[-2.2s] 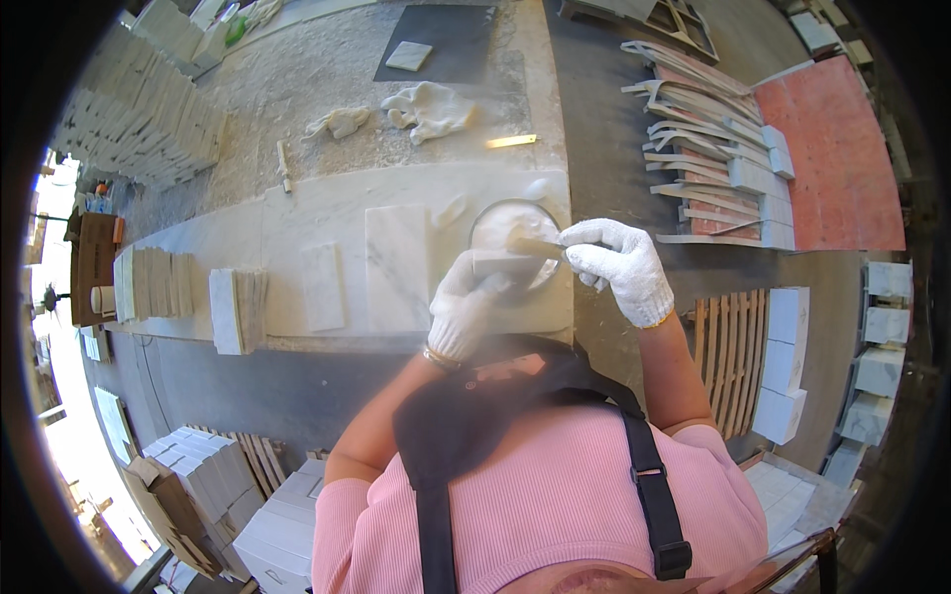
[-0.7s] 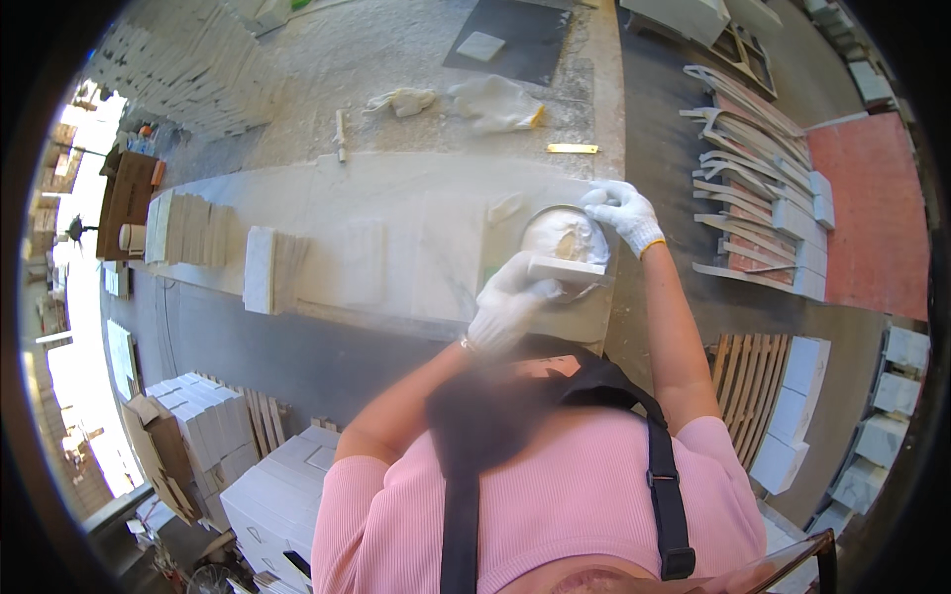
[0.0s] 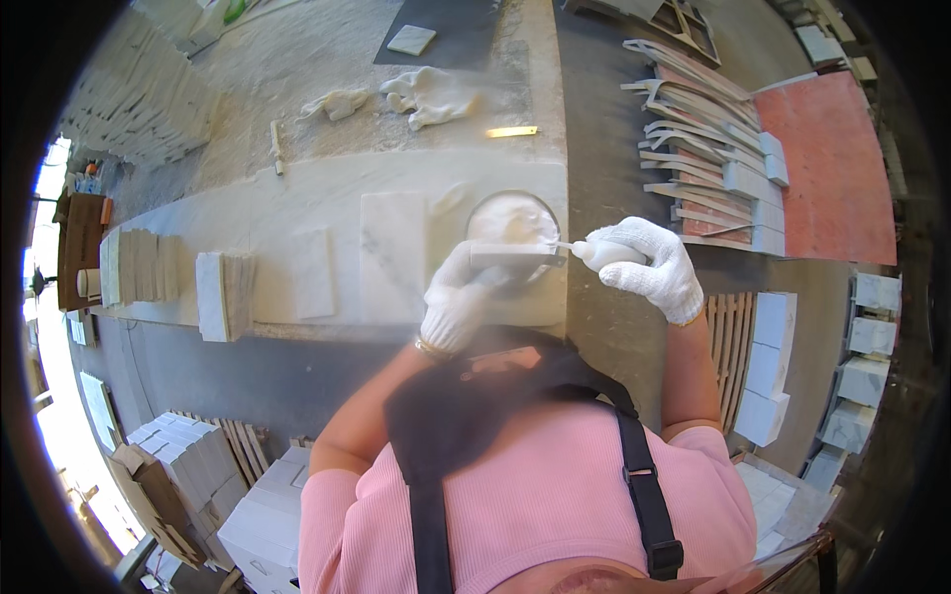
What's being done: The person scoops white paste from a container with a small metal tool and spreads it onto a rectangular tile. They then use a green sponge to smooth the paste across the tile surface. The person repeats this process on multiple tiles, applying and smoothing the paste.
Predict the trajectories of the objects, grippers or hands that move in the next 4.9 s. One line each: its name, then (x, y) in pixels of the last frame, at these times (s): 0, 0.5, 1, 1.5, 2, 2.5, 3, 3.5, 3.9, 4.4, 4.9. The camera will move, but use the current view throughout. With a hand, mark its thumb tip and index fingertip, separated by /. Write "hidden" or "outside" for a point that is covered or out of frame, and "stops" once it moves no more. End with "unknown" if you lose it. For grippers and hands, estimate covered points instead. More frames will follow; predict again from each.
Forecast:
white marble tile: (513, 260) (514, 259) (516, 260) (516, 261) (504, 258) (493, 264) (486, 272) stops
small flat metal blade: hidden hidden hidden hidden (547, 257) (547, 257) (545, 255) (546, 228) stops
small white squeeze bottle: (603, 254) (611, 262) (610, 262) (613, 261) (587, 189) (548, 187) stops
left hand: (503, 272)/(501, 250) (502, 273)/(501, 249) (505, 269)/(501, 250) (506, 267)/(501, 249) (500, 270)/(500, 250) (490, 255)/(488, 242) (484, 256)/(485, 249) (481, 259)/(479, 254) (484, 261)/(485, 252) stops
right hand: (602, 276)/(594, 239) (607, 282)/(600, 254) (608, 283)/(592, 249) (612, 283)/(595, 251) (577, 202)/(582, 176) (551, 194)/(549, 179) (543, 267)/(545, 250) (556, 237)/(556, 223) (572, 231)/(567, 219) stops

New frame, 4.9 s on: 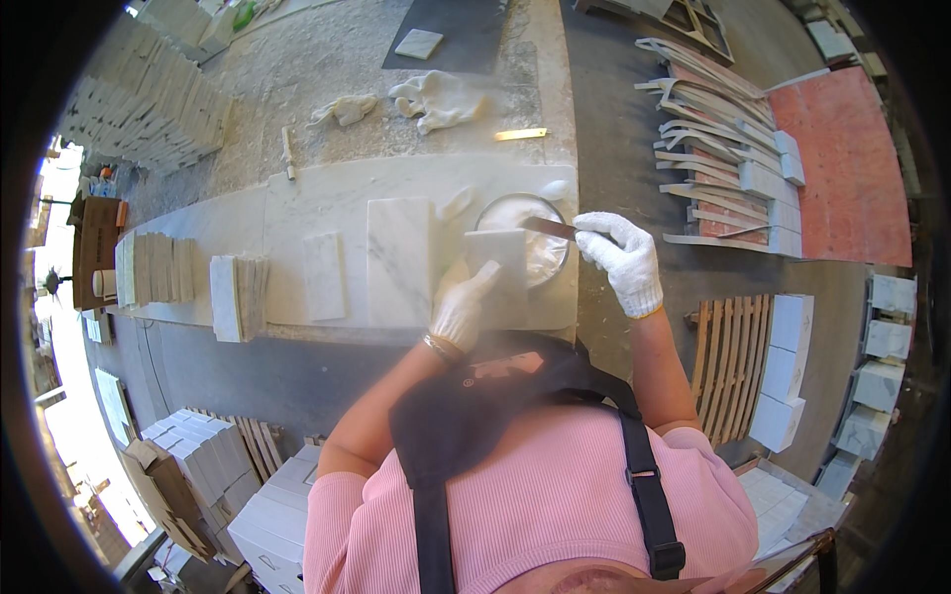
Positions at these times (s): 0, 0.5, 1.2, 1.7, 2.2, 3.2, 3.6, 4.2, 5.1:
small flat metal blade: (551, 229) (555, 238) (563, 249) stops
small white squeeze bottle: (554, 190) (554, 190) (554, 190) (563, 186) (578, 227) (573, 231) (572, 231) (577, 230) (561, 177)
right hand: (582, 237)/(578, 222) (587, 246)/(583, 232) (571, 227)/(578, 216) (555, 199)/(560, 176) (571, 242)/(570, 214) (568, 249)/(567, 220) (573, 247)/(565, 223) (572, 250)/(570, 223) (557, 184)/(560, 167)

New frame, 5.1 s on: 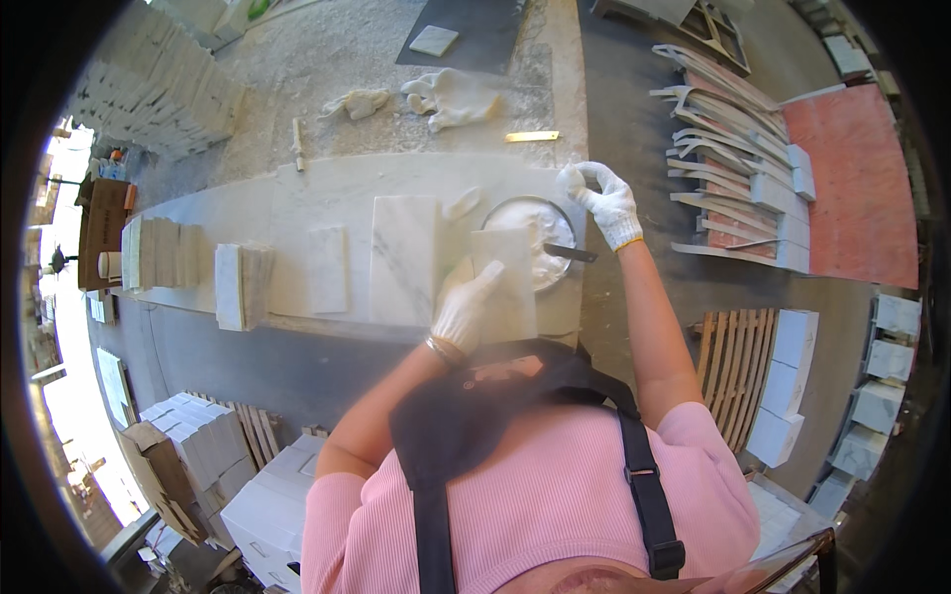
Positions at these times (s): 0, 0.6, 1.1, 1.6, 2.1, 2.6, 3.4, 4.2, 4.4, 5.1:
white marble tile: (504, 281) (501, 285) (501, 292) (502, 290) (503, 278) (476, 282) (420, 267) stops
small flat metal blade: (569, 252) (563, 252) (563, 233) (546, 248) (562, 233) (562, 247) (475, 265) (469, 277) (472, 276) (423, 300)
left hand: (498, 266)/(504, 260) (494, 271)/(497, 265) (494, 274)/(497, 266) (498, 269)/(502, 259) (510, 271)/(493, 227) (475, 263)/(472, 219) (427, 287)/(424, 226) (433, 313)/(416, 234) stops
right hand: (566, 188)/(570, 171) (576, 239)/(583, 221) (572, 244)/(573, 233) (556, 251)/(553, 238) (574, 248)/(572, 233) (575, 262)/(572, 241) (506, 272)/(495, 246) (502, 293)/(486, 267) (502, 297)/(491, 267) (447, 322)/(438, 291)

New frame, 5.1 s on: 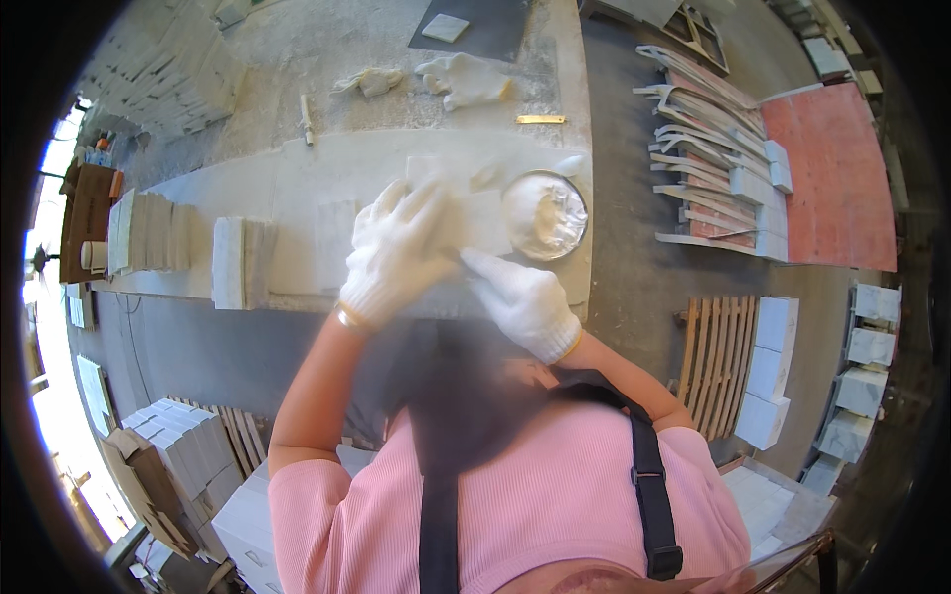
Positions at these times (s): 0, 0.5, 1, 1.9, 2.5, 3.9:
small flat metal blade: (458, 258) (497, 222) (481, 250) (492, 234) (462, 291) (480, 252)
left hand: (456, 273)/(444, 193) (458, 278)/(444, 195) (460, 277)/(446, 194) (461, 276)/(447, 195) (468, 313)/(425, 216) (434, 273)/(422, 213)
right hand: (478, 283)/(470, 252) (523, 241)/(508, 209) (513, 262)/(493, 234) (506, 261)/(497, 230) (487, 322)/(481, 272) (512, 260)/(504, 234)

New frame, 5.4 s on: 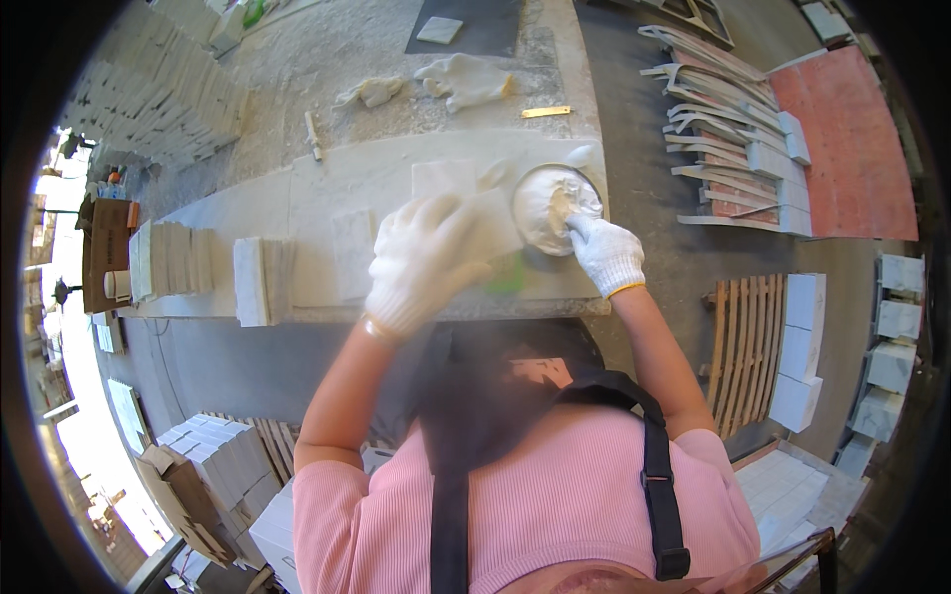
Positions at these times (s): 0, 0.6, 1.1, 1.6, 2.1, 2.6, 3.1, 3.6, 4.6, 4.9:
white marble tile: (462, 230) (447, 246) stops
green sponge block: (505, 275) (502, 267) (502, 269) (556, 273) (528, 266) (515, 254) (507, 219) (526, 247) (512, 242) (509, 266)
left hand: (479, 274)/(469, 212) (462, 285)/(450, 229) (465, 284)/(452, 226) (469, 292)/(462, 231) stops
right hand: (573, 234)/(573, 223) (495, 293)/(500, 251) (499, 291)/(504, 263) (559, 280)/(554, 234) (523, 259)/(526, 204) (514, 256)/(520, 193) (512, 239)/(516, 184) (526, 247)/(521, 203) (509, 252)/(515, 191) (513, 270)/(512, 212)

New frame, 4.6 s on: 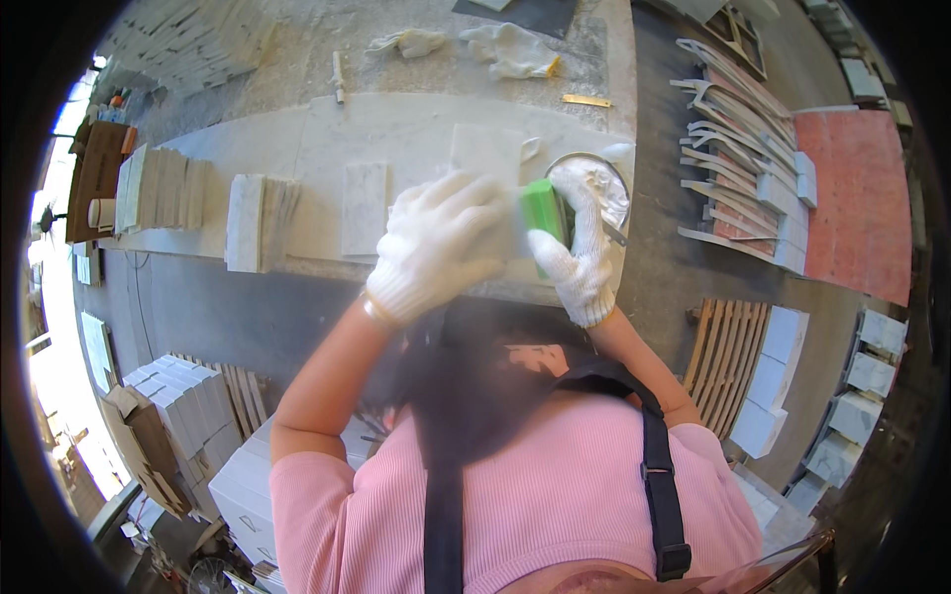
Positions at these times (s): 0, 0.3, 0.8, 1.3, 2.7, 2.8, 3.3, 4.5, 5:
green sponge block: (544, 224) (539, 249) (567, 255) (553, 244) (554, 277) (554, 277) (544, 239) (533, 270) (506, 227)
left hand: (488, 270)/(496, 212) (490, 268)/(497, 210) (491, 269)/(495, 211) (489, 268)/(497, 211) (488, 266)/(497, 208) (488, 268)/(497, 209) (486, 269)/(495, 210) (458, 271)/(473, 197) (461, 263)/(473, 183)
right hand: (538, 234)/(555, 174) (539, 254)/(552, 195) (574, 260)/(568, 200) (551, 239)/(558, 184) (548, 257)/(552, 214) (547, 263)/(554, 218) (536, 240)/(551, 196) (514, 298)/(509, 259) (498, 256)/(504, 220)

